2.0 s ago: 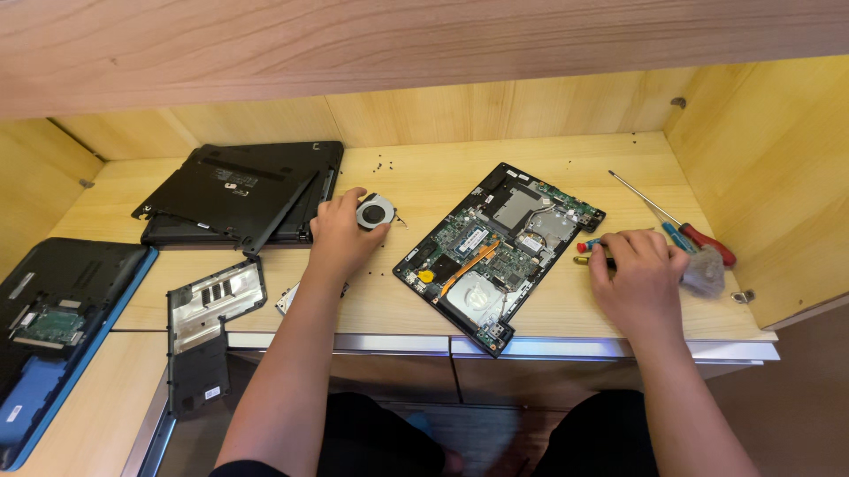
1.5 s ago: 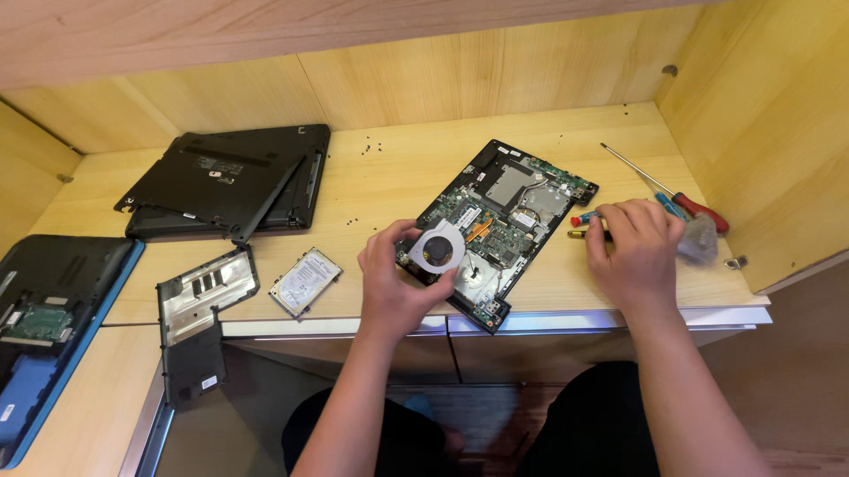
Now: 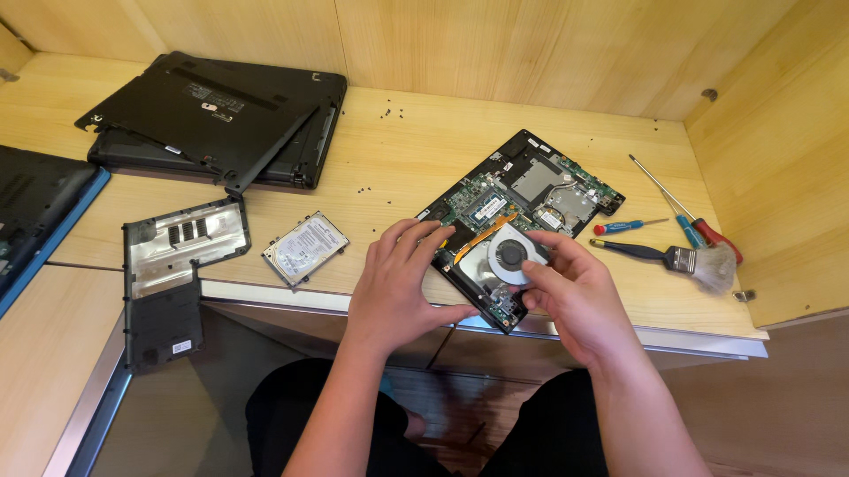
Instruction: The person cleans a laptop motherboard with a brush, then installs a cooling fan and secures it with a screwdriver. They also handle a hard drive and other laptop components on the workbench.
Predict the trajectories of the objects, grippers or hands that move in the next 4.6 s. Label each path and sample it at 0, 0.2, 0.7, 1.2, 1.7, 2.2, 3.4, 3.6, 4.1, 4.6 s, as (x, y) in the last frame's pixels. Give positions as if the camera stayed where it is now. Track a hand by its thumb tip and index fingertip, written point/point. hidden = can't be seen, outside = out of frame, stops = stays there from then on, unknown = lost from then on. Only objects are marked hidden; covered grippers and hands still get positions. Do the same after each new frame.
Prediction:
silver laptop cooling fan: (512, 254) (507, 246) (497, 264) (496, 265) (497, 267) (492, 268) stops
left hand: (469, 312)/(451, 229) (470, 312)/(451, 230) (470, 310)/(450, 229) (469, 311)/(449, 229) (470, 311)/(449, 229) (471, 313)/(451, 237) (367, 238)/(369, 226) (357, 236)/(358, 218) (385, 228)/(379, 234) (418, 229)/(404, 225)
right hand: (523, 267)/(525, 236) (526, 242)/(540, 221) (491, 239)/(473, 226) (514, 287)/(495, 240) (511, 288)/(489, 238) (505, 288)/(479, 240) (654, 234)/(661, 219) (666, 229)/(667, 218) (657, 237)/(649, 220) (670, 246)/(660, 221)

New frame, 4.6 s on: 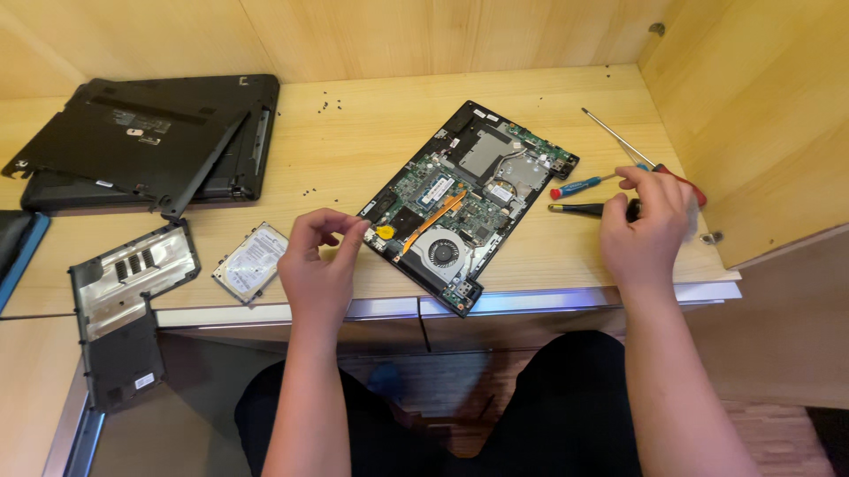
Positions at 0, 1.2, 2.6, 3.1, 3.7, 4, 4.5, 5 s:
small blue screwdriver with red cap: (580, 186) (580, 186) (580, 186) (580, 186) (578, 186) (602, 166) outside outside
tiny black screw: hidden hidden hidden hidden (383, 382) (397, 413) outside outside
left hand: (362, 224)/(346, 223) (319, 240)/(316, 223) (325, 230)/(328, 233) (399, 329)/(389, 330) (395, 385)/(372, 380) (412, 423)/(371, 405) outside/(418, 468) outside/(422, 474)
right hand: (631, 199)/(617, 174) (595, 194)/(591, 180) (610, 205)/(595, 183) (602, 236)/(593, 224) (615, 192)/(582, 175) (606, 175)/(599, 163) outside/(623, 462) outside

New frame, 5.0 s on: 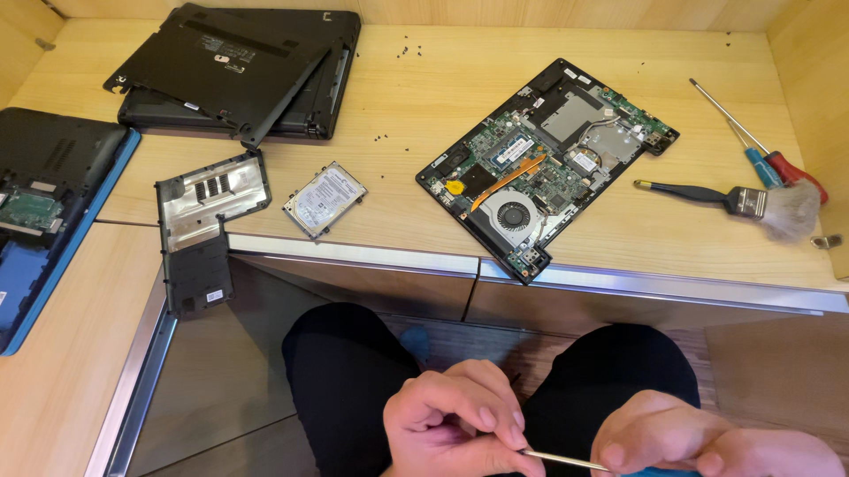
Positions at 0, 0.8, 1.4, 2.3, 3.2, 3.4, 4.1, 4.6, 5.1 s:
small blue screwdriver with red cap: (643, 470) (654, 422) (590, 211) (574, 201) (551, 212) (559, 213) (553, 219) (548, 217) (542, 215)
tiny black screw: (523, 450) (513, 421) hidden hidden hidden hidden hidden hidden hidden
left hand: (540, 471)/(488, 422) (551, 459)/(492, 413) (520, 274)/(508, 234) (521, 270)/(507, 238) (516, 270)/(507, 237) stops
right hand: outside/(714, 468) (663, 435)/(660, 401) (565, 211)/(579, 213) (548, 202)/(562, 205) (538, 207)/(516, 178) (526, 213)/(521, 182) (520, 217)/(527, 208) (521, 216)/(517, 215) (543, 207)/(525, 150)

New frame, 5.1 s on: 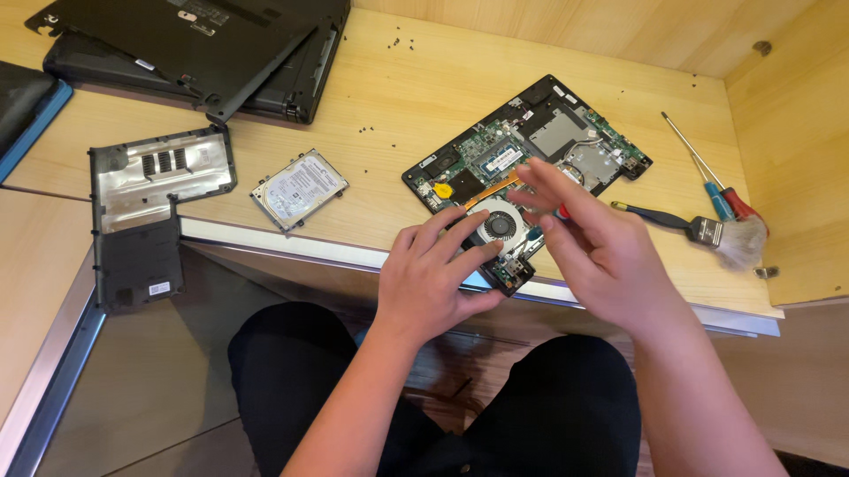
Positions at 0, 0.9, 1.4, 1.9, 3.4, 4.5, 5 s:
small blue screwdriver with red cap: (540, 231) (543, 224) (552, 227) (560, 227) hidden hidden hidden
left hand: (500, 282)/(497, 248) (498, 280)/(496, 250) (494, 278)/(496, 248) (498, 282)/(502, 247) (518, 284)/(504, 248) (511, 309)/(502, 231) (519, 280)/(462, 203)
right hand: (547, 223)/(535, 163) (535, 229)/(514, 203) (537, 232)/(534, 225) (547, 231)/(540, 225) (685, 91)/(691, 106) (724, 107)/(707, 81) (653, 230)/(640, 216)

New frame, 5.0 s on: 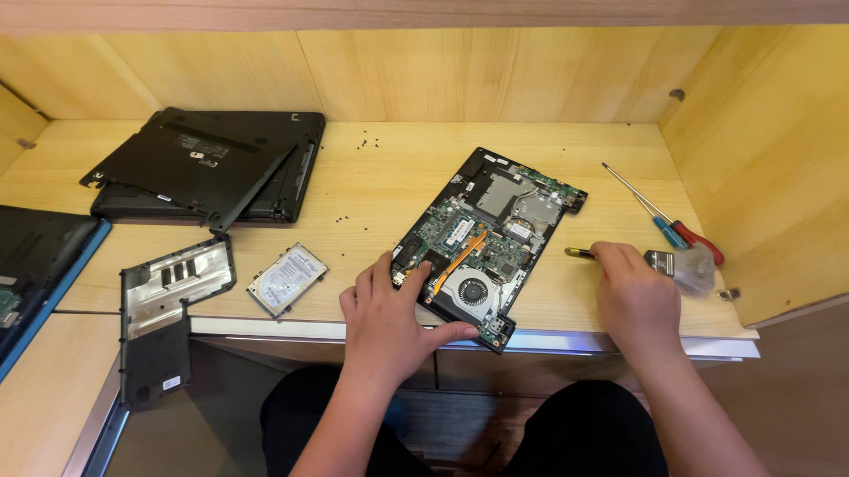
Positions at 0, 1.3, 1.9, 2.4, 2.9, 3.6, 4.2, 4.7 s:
small blue screwdriver with red cap: hidden (616, 350) (590, 409) outside outside outside (635, 389) (545, 249)
black-handled paint brush: (658, 262) (658, 235) stops
tiny black screw: hidden hidden hidden hidden outside outside (541, 376) hidden
left hand: (479, 330)/(425, 268) (489, 345)/(494, 334) (492, 436)/(491, 434) outside/(502, 464) outside outside/(502, 476) (489, 378)/(477, 340) (505, 356)/(499, 311)
right hand: (611, 265)/(595, 254) (564, 313)/(584, 304) (505, 445)/(498, 427) (762, 470)/outside outside outside/(640, 471) (662, 392)/(663, 370) (532, 240)/(538, 246)

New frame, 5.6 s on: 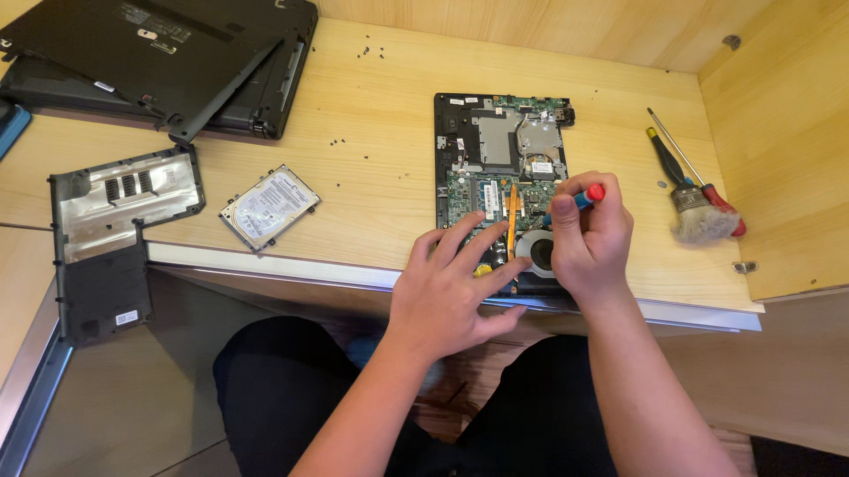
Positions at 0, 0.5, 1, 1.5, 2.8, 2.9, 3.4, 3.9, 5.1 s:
small blue screwdriver with red cap: (573, 204) (543, 197) (556, 196) (555, 213) (551, 213) (538, 227) (554, 204) (544, 202) (546, 219)
right hand: (564, 192)/(564, 203) (531, 193)/(533, 205) (535, 195)/(540, 158) (571, 200)/(552, 166) (529, 212)/(531, 164) (543, 201)/(519, 178) (529, 203)/(530, 161) (549, 202)/(533, 162) (551, 215)/(532, 179)

